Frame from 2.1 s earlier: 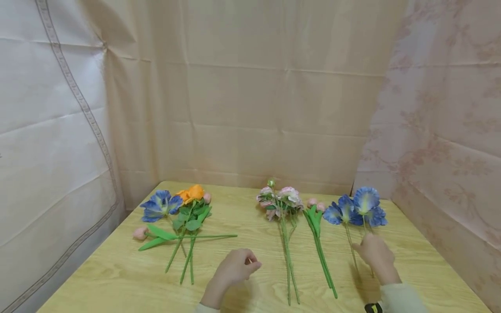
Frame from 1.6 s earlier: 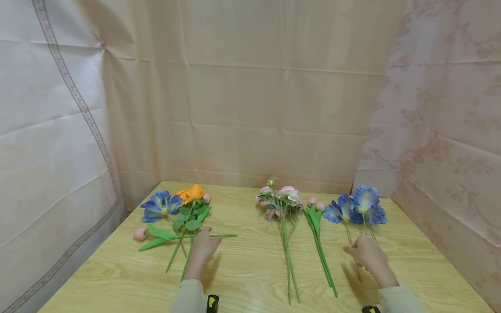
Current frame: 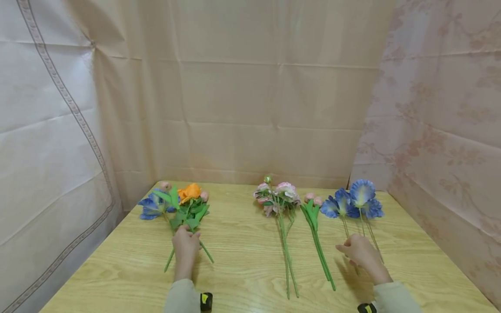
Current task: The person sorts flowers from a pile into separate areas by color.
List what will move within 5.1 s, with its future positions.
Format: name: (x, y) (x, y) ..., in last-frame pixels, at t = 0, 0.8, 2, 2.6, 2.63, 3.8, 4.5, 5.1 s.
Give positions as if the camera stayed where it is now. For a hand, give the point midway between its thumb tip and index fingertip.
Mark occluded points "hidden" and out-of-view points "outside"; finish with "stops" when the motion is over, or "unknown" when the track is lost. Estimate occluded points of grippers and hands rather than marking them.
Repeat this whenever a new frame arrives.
pink tulip with green leaves: (178, 208) (198, 192) (267, 207) (284, 212) (284, 212) (311, 216) (315, 228) (306, 234)
left hand: (195, 229) (208, 223) (271, 248) (286, 255) (286, 255) (286, 256) (287, 261) (287, 265)
right hand: (342, 253) (331, 250) (291, 253) (277, 263) (277, 262) (314, 253) (327, 256) (325, 259)

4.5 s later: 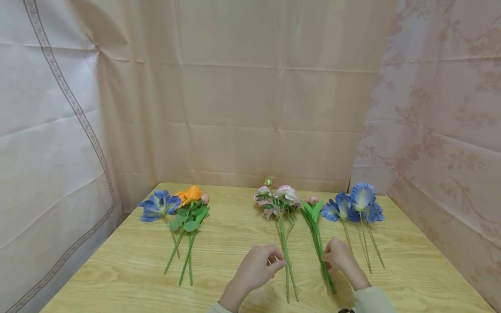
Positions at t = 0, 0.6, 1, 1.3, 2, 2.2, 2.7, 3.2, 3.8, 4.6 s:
pink tulip with green leaves: (315, 230) (305, 236) stops
orange rose with leafy stem: (186, 223) (186, 223) (186, 223) (186, 223) (186, 223) (186, 223) (186, 223) (186, 223) (185, 223) (188, 200)
left hand: (286, 263) (287, 267) (287, 269) (284, 269) (237, 245) (210, 240) (179, 255) (175, 255) (177, 251) (194, 234)
right hand: (327, 259) (326, 262) (322, 259) (319, 261) (318, 265) (317, 267) (315, 267) stops

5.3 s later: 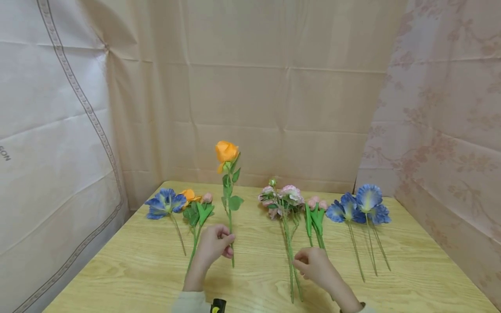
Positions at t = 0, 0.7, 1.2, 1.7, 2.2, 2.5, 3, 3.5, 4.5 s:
orange rose with leafy stem: (229, 198) (269, 209) (270, 209) (259, 212) (245, 222) (243, 232) (244, 238) (245, 241) (245, 242)
left hand: (234, 237) (270, 257) (272, 257) (263, 248) (254, 249) (256, 251) (257, 254) (256, 256) (253, 255)
right hand: (292, 263) (266, 264) (268, 260) (258, 262) (249, 264) (248, 269) (250, 274) (251, 275) (252, 280)

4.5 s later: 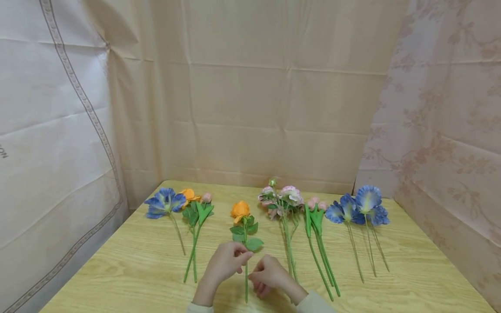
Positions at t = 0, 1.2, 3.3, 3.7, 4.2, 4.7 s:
blue flower with thin stem: (168, 209) (168, 209) (173, 203) (176, 199) (187, 188) (201, 183)
left hand: (253, 255) (187, 229) (178, 245) (183, 243) (194, 237) (208, 239)
right hand: (252, 280) (272, 272) (274, 272) unknown

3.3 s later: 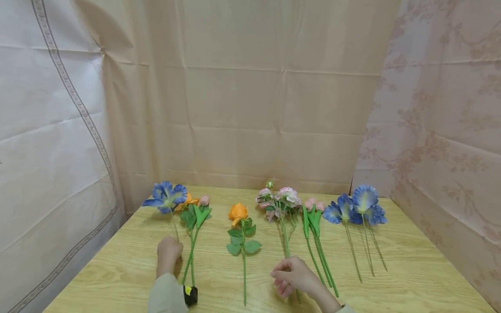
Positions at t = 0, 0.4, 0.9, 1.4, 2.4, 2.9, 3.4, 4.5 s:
blue flower with thin stem: (170, 206) (173, 202) (183, 191) (197, 186) (238, 192) (251, 198) (254, 204) (293, 194)
left hand: (176, 249) (181, 247) (192, 240) (205, 243) (246, 256) (264, 264) (270, 269) (273, 274)

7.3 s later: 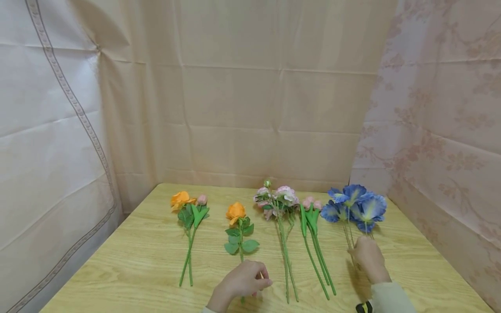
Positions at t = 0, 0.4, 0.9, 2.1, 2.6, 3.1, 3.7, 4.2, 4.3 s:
pink tulip with green leaves: (195, 227) (195, 227) (195, 227) (195, 227) (195, 222) (195, 218) (211, 203) (235, 196) (234, 194)
left hand: (271, 284) (267, 279) (245, 260) (186, 266) unknown
right hand: (354, 254) (342, 251) (331, 253) (326, 256) (326, 256) (325, 256) (318, 254) (306, 250) (303, 250)

